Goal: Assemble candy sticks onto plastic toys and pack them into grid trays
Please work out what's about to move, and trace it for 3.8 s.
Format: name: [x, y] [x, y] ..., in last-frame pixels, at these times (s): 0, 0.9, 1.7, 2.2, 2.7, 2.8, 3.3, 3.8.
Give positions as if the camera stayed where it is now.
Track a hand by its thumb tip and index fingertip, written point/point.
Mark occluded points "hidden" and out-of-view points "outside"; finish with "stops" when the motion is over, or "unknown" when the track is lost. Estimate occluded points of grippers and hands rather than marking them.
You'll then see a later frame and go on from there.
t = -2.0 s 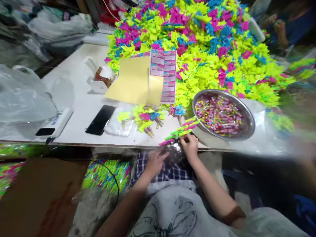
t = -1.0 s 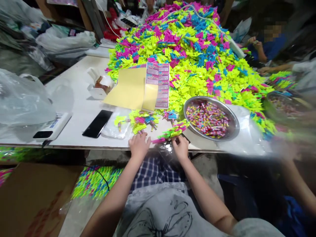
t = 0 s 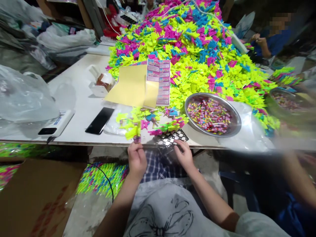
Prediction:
black grid tray: [172, 139] [172, 136] [172, 136] [172, 136] [172, 136] [172, 136] [167, 135] [167, 136]
yellow toy with candy stick: [131, 134] [163, 144] [155, 147] [154, 150] [150, 141] [155, 136] [152, 134] [157, 132]
yellow toy with candy stick: [137, 130] [176, 141] [185, 139] [181, 135] [173, 135] [169, 133] [167, 133] [168, 131]
left hand: [141, 150]/[141, 146] [167, 165]/[172, 160] [157, 157]/[160, 154] [160, 152]/[162, 153] [157, 139]/[158, 138] stops
right hand: [176, 146]/[173, 142] [170, 153]/[170, 152] [174, 145]/[176, 144] [175, 139]/[174, 136] [170, 139]/[169, 138] [168, 135]/[168, 136] [166, 134]/[167, 138] [166, 135]/[165, 137]

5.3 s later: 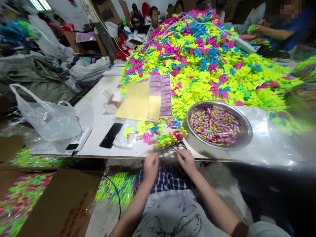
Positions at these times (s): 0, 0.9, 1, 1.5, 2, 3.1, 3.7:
blue toy with candy stick: [176, 123] [178, 122] [179, 122] [185, 146] [157, 157] [155, 141] [155, 141]
left hand: [157, 156]/[159, 154] [158, 165]/[158, 156] [158, 165]/[158, 156] [159, 157]/[159, 151] [166, 170]/[167, 166] [158, 147]/[158, 147] [156, 148]/[156, 148]
right hand: [178, 153]/[174, 150] [177, 133]/[175, 132] [179, 134]/[177, 136] [190, 158]/[190, 156] [167, 168]/[165, 166] [178, 160]/[172, 158] [176, 165]/[171, 163]

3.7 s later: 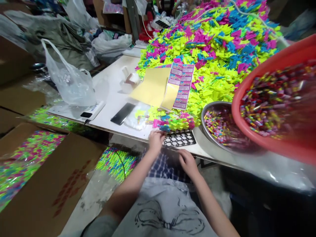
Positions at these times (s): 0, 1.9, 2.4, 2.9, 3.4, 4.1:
pink toy with candy stick: [156, 124] [199, 158] [204, 141] [203, 137] [198, 137] [190, 136]
left hand: [164, 136]/[163, 135] [163, 152]/[168, 143] [157, 153]/[163, 144] [157, 154]/[163, 145] [157, 154]/[162, 145] [144, 117]/[145, 110]
right hand: [181, 156]/[175, 153] [186, 153]/[185, 150] [194, 138]/[195, 138] [192, 137]/[193, 136] [189, 138]/[190, 140] [189, 138]/[189, 138]

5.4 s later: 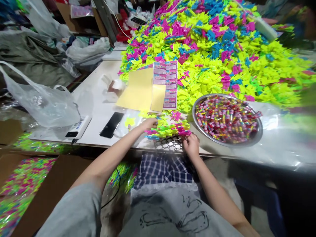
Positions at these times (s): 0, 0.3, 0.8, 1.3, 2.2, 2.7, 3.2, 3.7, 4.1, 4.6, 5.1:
black grid tray: [170, 144] [170, 144] [170, 145] [173, 146] [172, 149] [172, 149] [172, 149] [173, 146] [175, 147] stops
pink toy with candy stick: [185, 133] [185, 133] [188, 134] [191, 136] stops
blue toy with candy stick: hidden hidden [139, 112] [153, 134] [182, 163] [199, 151] [203, 153] [189, 142] [188, 142] [189, 141] [190, 141]
yellow toy with candy stick: hidden [157, 116] [113, 112] [124, 161] [165, 187] [169, 159] [170, 153] [163, 150] [173, 140] stops
left hand: [155, 127]/[156, 126] [155, 121]/[156, 119] [128, 111]/[128, 109] [145, 143]/[145, 137] [176, 172]/[178, 165] [174, 174]/[170, 163] [174, 167]/[176, 162] [171, 159]/[170, 155] [177, 145]/[177, 143] stops
right hand: [184, 139]/[183, 138] [185, 139]/[183, 138] [185, 141]/[184, 139] [188, 141]/[188, 141] [177, 170]/[176, 167] [194, 158]/[193, 157] [189, 159]/[191, 155] [185, 144]/[185, 144] stops

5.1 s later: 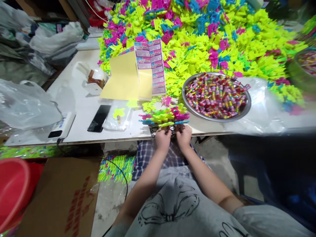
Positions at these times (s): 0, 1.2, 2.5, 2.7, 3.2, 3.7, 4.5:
blue toy with candy stick: [181, 122] [178, 120] [176, 119] stops
left hand: [169, 129]/[169, 128] [170, 129]/[170, 130] [169, 127]/[168, 128] [169, 128]/[168, 129] [169, 128]/[168, 128] [169, 128]/[168, 129] [131, 127]/[135, 124]
right hand: [177, 126]/[177, 126] [175, 127]/[176, 128] [177, 129]/[175, 125] [186, 130]/[183, 127] [180, 126]/[181, 126] [181, 126]/[182, 126] [181, 128]/[185, 122]

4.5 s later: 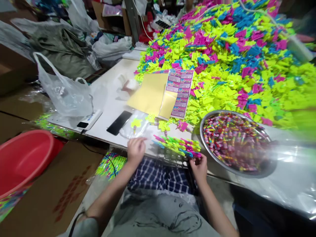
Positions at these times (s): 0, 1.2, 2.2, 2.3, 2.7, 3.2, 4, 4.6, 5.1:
yellow toy with candy stick: [151, 119] [124, 134] [149, 164] [159, 162] [164, 154] [162, 154] [166, 150] hidden hidden
yellow toy with candy stick: [164, 126] hidden [198, 153] [201, 156] [188, 159] [181, 154] [181, 150] hidden hidden
left hand: [145, 143]/[149, 140] [126, 143]/[133, 145] [159, 165]/[158, 159] [165, 165]/[164, 160] [167, 159]/[167, 156] [166, 158]/[166, 155] [168, 157]/[166, 153] [165, 156]/[166, 156] [165, 158]/[166, 157]
right hand: [191, 159]/[197, 154] [158, 130]/[161, 129] [191, 169]/[188, 165] [190, 171]/[187, 165] [179, 164]/[180, 161] [175, 157]/[176, 157] [174, 156]/[175, 157] [174, 156]/[173, 157] [174, 161]/[172, 159]

